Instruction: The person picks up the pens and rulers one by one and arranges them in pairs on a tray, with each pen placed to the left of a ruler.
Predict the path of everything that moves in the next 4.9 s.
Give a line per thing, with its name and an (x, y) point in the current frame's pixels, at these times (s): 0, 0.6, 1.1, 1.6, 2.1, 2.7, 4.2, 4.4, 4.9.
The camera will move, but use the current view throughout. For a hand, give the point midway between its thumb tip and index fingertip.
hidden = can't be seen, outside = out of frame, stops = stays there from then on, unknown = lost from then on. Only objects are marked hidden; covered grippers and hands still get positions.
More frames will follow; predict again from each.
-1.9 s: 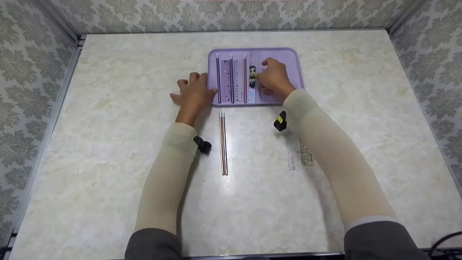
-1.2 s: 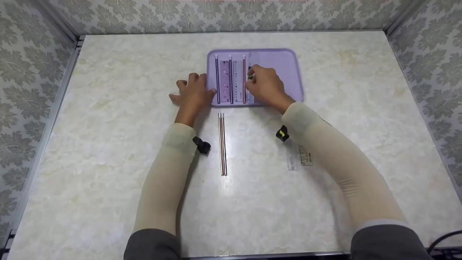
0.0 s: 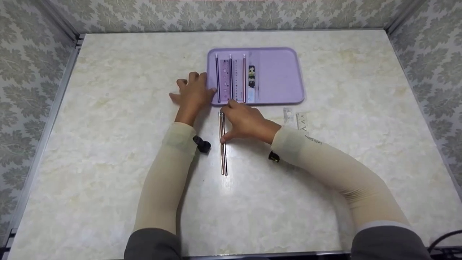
red pencil: (224, 144) (240, 144) (249, 146) (247, 140) (249, 136) (256, 122) (264, 75) stops
right hand: (218, 127) (229, 128) (234, 130) (232, 120) (235, 114) (246, 99) (260, 54) stops

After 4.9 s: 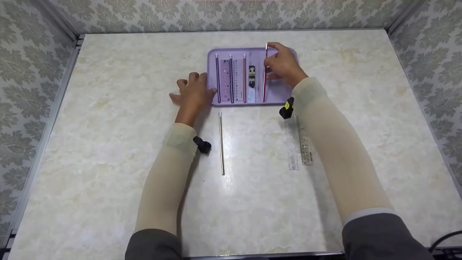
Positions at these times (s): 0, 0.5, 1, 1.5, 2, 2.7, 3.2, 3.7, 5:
right hand: (262, 52) (260, 55) (261, 60) (261, 63) (263, 63) (262, 62) (266, 70) (271, 86) (284, 122)

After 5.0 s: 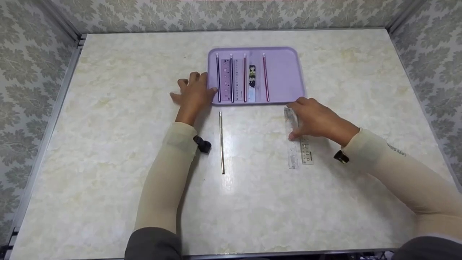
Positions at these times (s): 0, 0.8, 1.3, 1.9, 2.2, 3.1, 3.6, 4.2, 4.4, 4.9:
clear ruler with round holes: (291, 137) (291, 138) (291, 139) (289, 138) (288, 136) (286, 135) (290, 131) (286, 110) (285, 105) (284, 89)
right hand: (284, 121) (282, 123) (280, 122) (281, 119) (280, 117) (280, 114) (281, 111) (280, 94) (280, 89) (279, 74)

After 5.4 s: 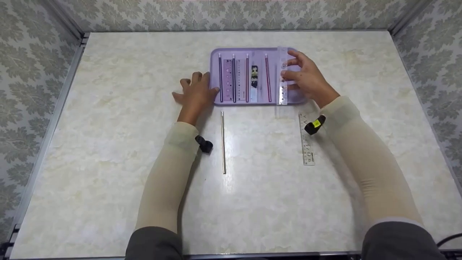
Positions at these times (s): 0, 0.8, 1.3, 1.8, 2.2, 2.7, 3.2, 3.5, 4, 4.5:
gold pencil: (224, 142) (224, 142) (224, 142) (224, 142) (224, 142) (224, 142) (224, 142) (224, 142) (231, 144) (236, 142)
right hand: (279, 61) (276, 62) (273, 66) (275, 68) (273, 66) (238, 98) (223, 124) (221, 130) (226, 135) (229, 140)

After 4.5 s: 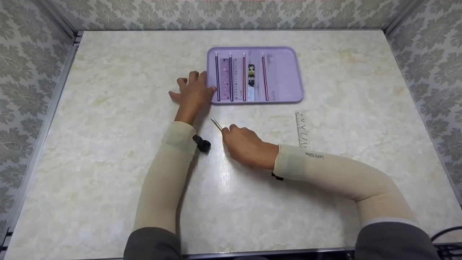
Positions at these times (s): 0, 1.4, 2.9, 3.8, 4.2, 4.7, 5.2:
gold pencil: (233, 141) (255, 116) (282, 75) stops
right hand: (226, 140) (249, 110) (278, 70) (285, 74) (290, 94) (291, 120) (293, 125)

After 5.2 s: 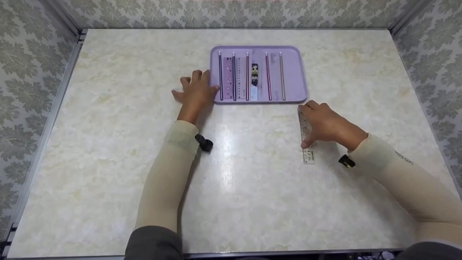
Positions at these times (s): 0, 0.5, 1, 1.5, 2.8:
yellowish clear ruler with printed patterns: (307, 138) (306, 137) (300, 128) (303, 126) (300, 75)
right hand: (296, 125) (294, 123) (294, 115) (293, 115) (295, 66)

